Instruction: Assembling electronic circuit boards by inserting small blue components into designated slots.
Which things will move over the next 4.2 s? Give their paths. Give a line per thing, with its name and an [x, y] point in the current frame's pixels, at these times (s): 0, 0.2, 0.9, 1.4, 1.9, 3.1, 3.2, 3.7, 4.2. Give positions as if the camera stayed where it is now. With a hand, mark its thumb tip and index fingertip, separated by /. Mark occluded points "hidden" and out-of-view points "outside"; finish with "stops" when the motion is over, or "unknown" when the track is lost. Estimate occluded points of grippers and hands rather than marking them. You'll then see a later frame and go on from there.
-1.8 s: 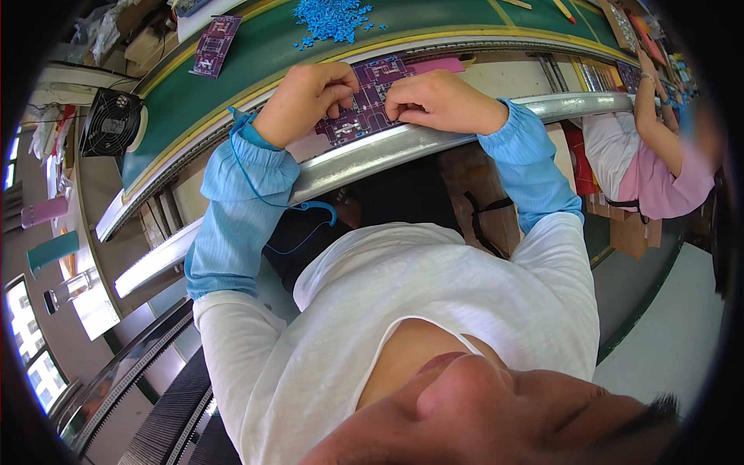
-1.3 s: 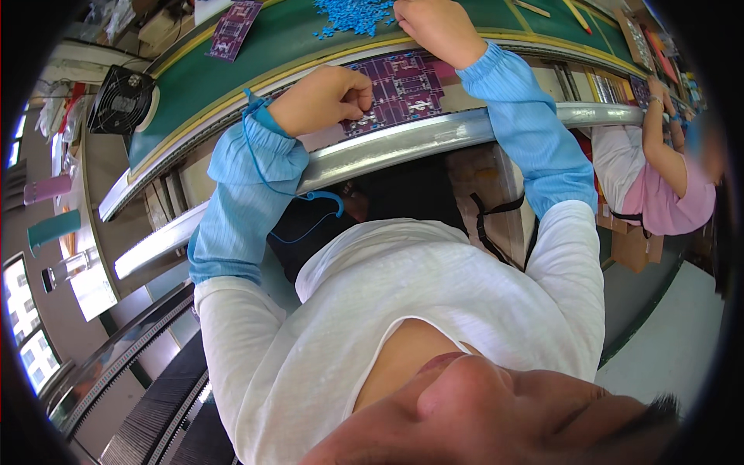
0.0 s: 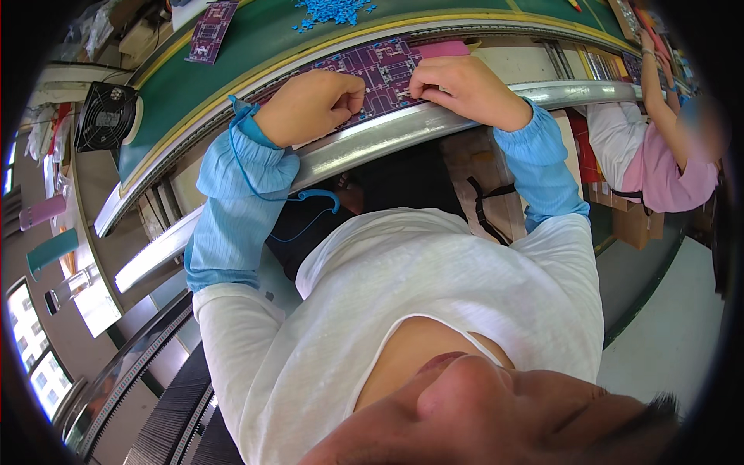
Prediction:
purple circuit board panel: [367, 79] [367, 79] [368, 77] [477, 57] [608, 69] hidden hidden hidden hidden
purple circuit board panel: hidden hidden hidden hidden [206, 356] [211, 303] [214, 297] [217, 304] [217, 313]
left hand: [345, 115]/[349, 109] [346, 114]/[350, 109] [340, 104]/[344, 91] [320, 53]/[317, 45] [282, 70]/[281, 59] [209, 310]/[208, 316] [206, 306]/[206, 312] [208, 304]/[210, 312] [237, 300]/[203, 305]
right hand: [423, 98]/[420, 90] [424, 99]/[420, 90] [390, 99]/[389, 88] [423, 110]/[428, 99] [562, 51]/[566, 50] [329, 164]/[278, 134] [331, 162]/[283, 130] [321, 165]/[280, 135] [317, 162]/[282, 132]

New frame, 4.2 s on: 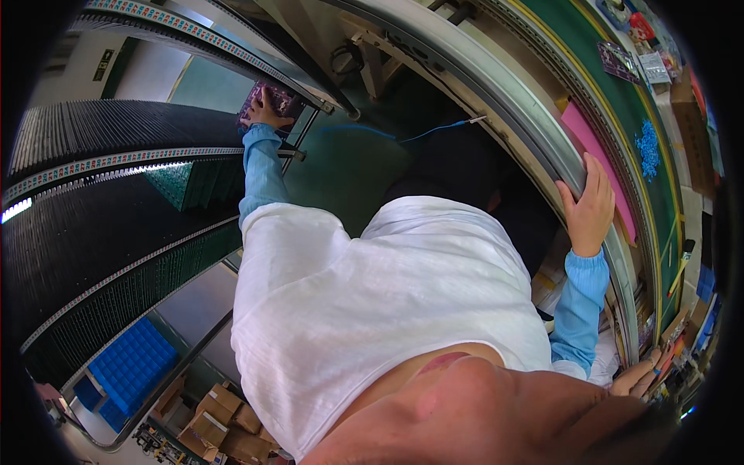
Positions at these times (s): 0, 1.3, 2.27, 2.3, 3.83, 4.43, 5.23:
purple circuit board panel: [270, 107] [583, 163] [570, 121] [560, 111] [539, 78] [466, 1] [466, 1]
purple circuit board panel: hidden hidden [599, 176] [596, 174] [580, 139] [598, 156] [532, 62]
purple circuit board panel: hidden hidden [636, 230] [634, 230] [632, 226] [658, 268] [671, 209]
purple circuit board panel: hidden hidden [609, 206] [608, 208] [620, 225] [630, 248] [630, 233]
left hand: [292, 121]/[264, 87] [547, 179]/[624, 167] [576, 107]/[574, 105] [567, 96]/[565, 93] [576, 168]/[601, 149] [593, 256]/[626, 246] [632, 175]/[643, 162]
right hand: [564, 180]/[589, 152] [604, 204]/[605, 153] [624, 216]/[620, 200] [624, 216]/[620, 200] [634, 233]/[636, 215] [641, 258]/[643, 244] [630, 247]/[637, 259]

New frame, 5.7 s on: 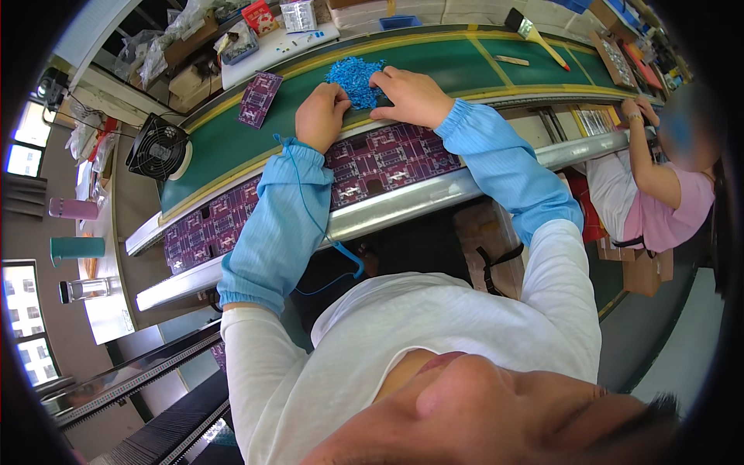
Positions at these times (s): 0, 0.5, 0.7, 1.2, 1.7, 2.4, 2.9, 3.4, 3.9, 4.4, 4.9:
left hand: [347, 104]/[341, 101] [338, 96]/[335, 92] [347, 97]/[347, 92] [383, 112]/[382, 105] [385, 125]/[386, 116] [387, 125]/[388, 116] [347, 103]/[343, 94] [338, 99]/[333, 98] [338, 97]/[336, 94] [362, 117]/[366, 107] [371, 126]/[373, 115]
right hand: [376, 111]/[378, 85] [371, 91]/[366, 84] [375, 83]/[370, 78] [379, 78]/[376, 74] [384, 80]/[382, 78] [414, 111]/[411, 109] [419, 117]/[415, 115] [418, 118]/[415, 117] [377, 83]/[372, 71] [371, 74]/[366, 70] [376, 74]/[375, 73]

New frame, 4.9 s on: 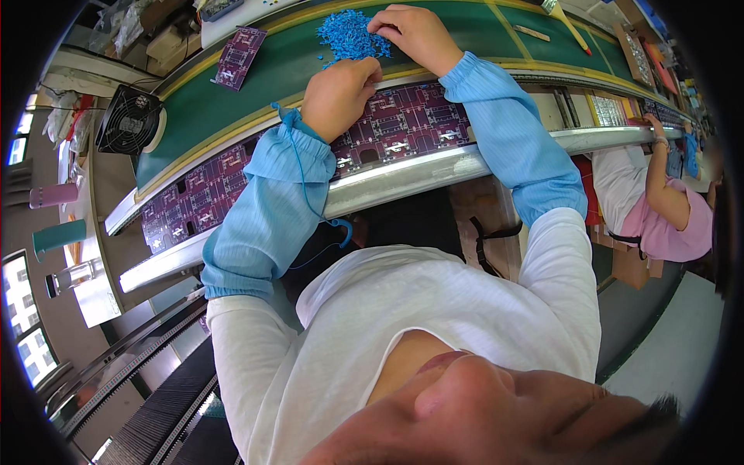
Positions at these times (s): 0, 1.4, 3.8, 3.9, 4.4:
left hand: [371, 89]/[373, 77] [358, 73]/[355, 67] [342, 60]/[331, 49] [345, 58]/[337, 49] [341, 51]/[339, 45]
right hand: [380, 32]/[379, 30] [444, 81]/[440, 80] [440, 70]/[439, 59] [441, 95]/[437, 90] [449, 146]/[445, 140]

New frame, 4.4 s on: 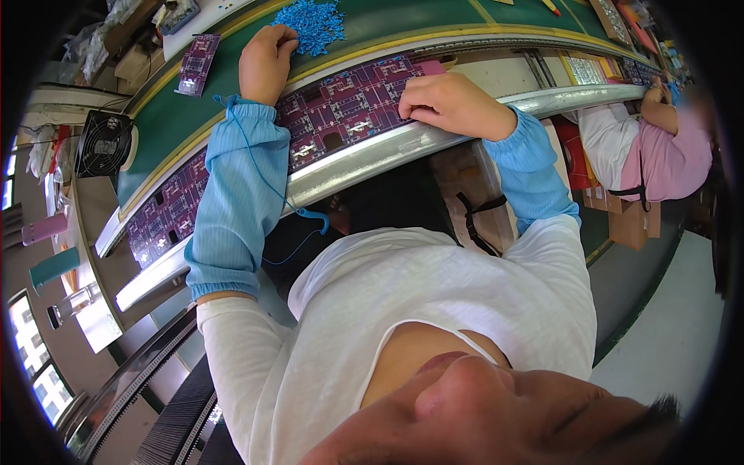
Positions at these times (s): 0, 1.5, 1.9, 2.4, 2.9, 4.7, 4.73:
purple circuit board panel: [299, 126] [299, 126] [299, 126] [299, 126] [266, 139] [345, 109] [345, 109]
left hand: [295, 42]/[292, 36] [356, 132]/[351, 129] [353, 132]/[346, 129] [357, 133]/[351, 133] [302, 139]/[299, 138] [311, 79]/[313, 69] [311, 79]/[314, 68]
right hand: [414, 118]/[410, 112] [334, 17]/[337, 12] [333, 19]/[336, 14] [388, 71]/[386, 66] [426, 111]/[423, 105] [330, 12]/[327, 9] [330, 12]/[327, 9]

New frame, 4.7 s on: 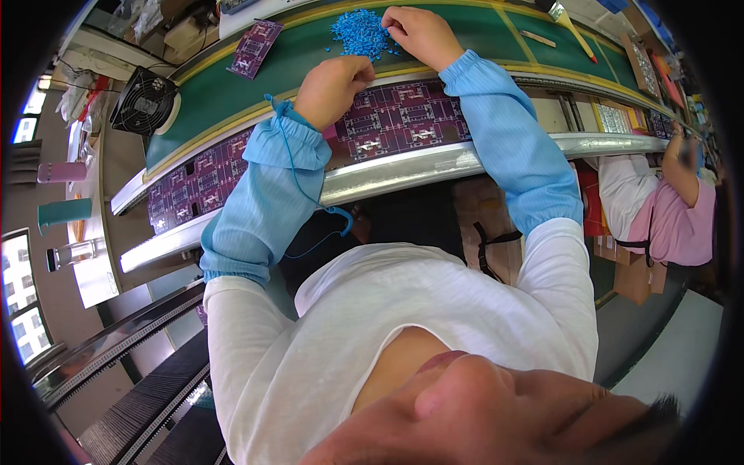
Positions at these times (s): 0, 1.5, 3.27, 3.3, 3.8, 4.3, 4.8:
left hand: [363, 86]/[367, 76] [353, 47]/[350, 42] [351, 91]/[354, 83] [351, 91]/[353, 83] [348, 93]/[353, 83] [353, 92]/[354, 85] [350, 78]/[358, 70]
right hand: [390, 26]/[387, 23] [393, 29]/[396, 26] [405, 58]/[403, 55] [405, 64]/[401, 61] [404, 81]/[399, 79] stops

